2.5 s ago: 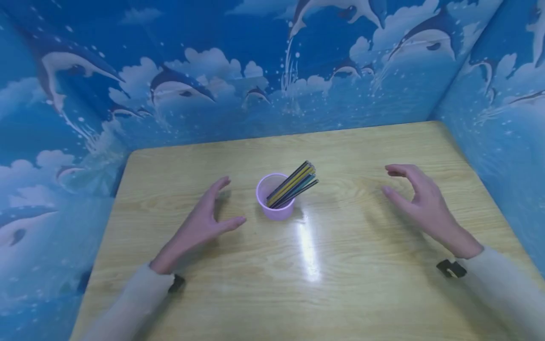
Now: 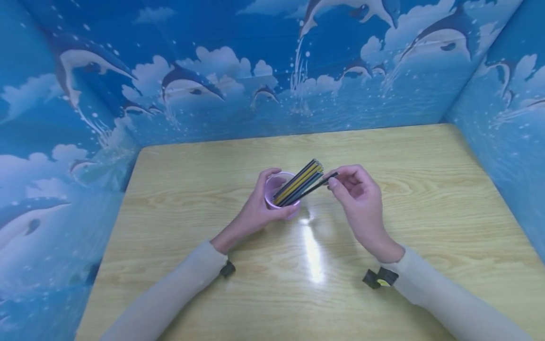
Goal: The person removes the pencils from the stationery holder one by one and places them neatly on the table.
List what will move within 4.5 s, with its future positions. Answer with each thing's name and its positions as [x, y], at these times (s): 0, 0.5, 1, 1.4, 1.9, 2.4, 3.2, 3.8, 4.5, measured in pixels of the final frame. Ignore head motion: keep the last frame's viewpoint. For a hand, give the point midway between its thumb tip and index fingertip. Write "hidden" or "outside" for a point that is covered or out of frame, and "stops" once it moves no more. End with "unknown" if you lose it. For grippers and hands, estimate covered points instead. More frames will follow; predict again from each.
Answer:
black pencil: [313, 188] [331, 179] [347, 182] [345, 191] [338, 201] [340, 209] [336, 206] stops
right hand: [332, 179] [358, 161] [369, 150] [353, 154] [336, 167] [332, 176] [331, 173] [337, 170] [317, 182]

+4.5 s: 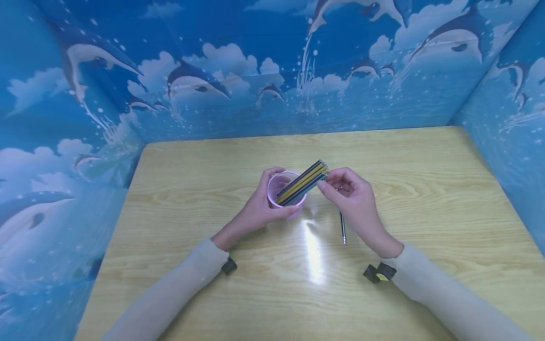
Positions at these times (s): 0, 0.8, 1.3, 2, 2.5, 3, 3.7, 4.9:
teal pencil: [305, 189] [318, 187] [343, 180] [373, 175] [369, 192] [364, 202] [361, 208] [361, 215]
right hand: [323, 183] [337, 172] [375, 150] [395, 141] [372, 154] [360, 167] [353, 177] [361, 165]

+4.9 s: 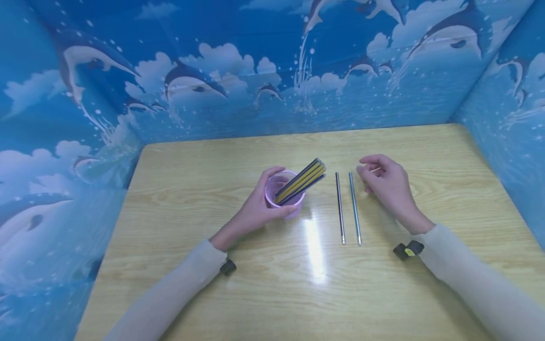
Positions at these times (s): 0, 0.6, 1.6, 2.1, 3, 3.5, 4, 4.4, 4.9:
dark blue pencil: [303, 190] [303, 190] [303, 190] [319, 181] [370, 174] [373, 188] [374, 199] [372, 207] [371, 207]
right hand: [359, 164] [354, 168] [319, 180] [342, 168] [394, 140] [379, 150] [370, 165] [366, 174] [362, 176]

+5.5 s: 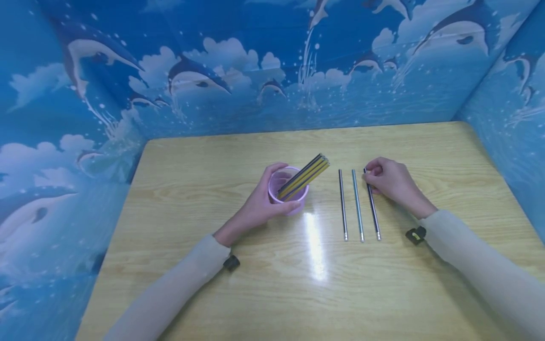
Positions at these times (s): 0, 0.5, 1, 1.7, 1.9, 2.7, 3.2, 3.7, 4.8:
yellow pencil: hidden hidden hidden hidden hidden [305, 185] [313, 179] [332, 169] [375, 175]
right hand: [365, 173] [367, 169] [373, 162] [344, 173] [332, 175] [316, 176] [329, 170] [354, 153] [397, 141]

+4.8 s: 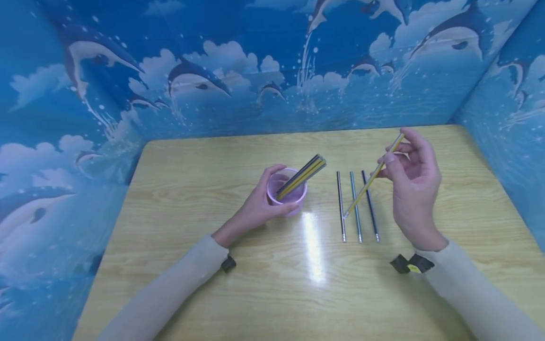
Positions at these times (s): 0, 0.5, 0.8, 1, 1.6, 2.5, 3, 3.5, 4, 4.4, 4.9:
yellow pencil: [373, 176] [383, 183] [388, 188] [388, 190] [389, 202] [384, 205] stops
right hand: [394, 143] [393, 148] [389, 151] [387, 155] [381, 171] [376, 176] [376, 175] [379, 172] [376, 172] [361, 170] [333, 170]

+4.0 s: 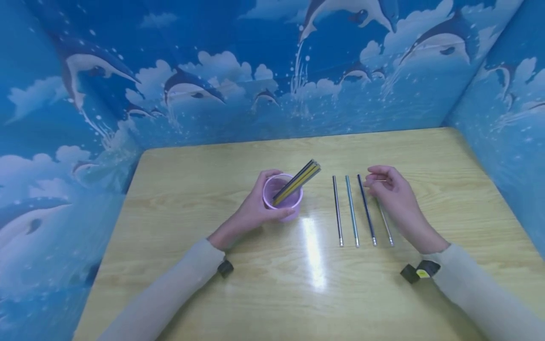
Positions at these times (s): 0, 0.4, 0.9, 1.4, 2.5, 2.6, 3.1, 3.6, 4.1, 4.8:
teal pencil: hidden hidden hidden [299, 189] [321, 175] [323, 172] [341, 178] [362, 183] [378, 194] [395, 198]
right hand: [370, 175] [355, 174] [327, 174] [313, 177] [336, 161] [339, 158] [361, 145] [377, 149] [387, 156] [396, 159]

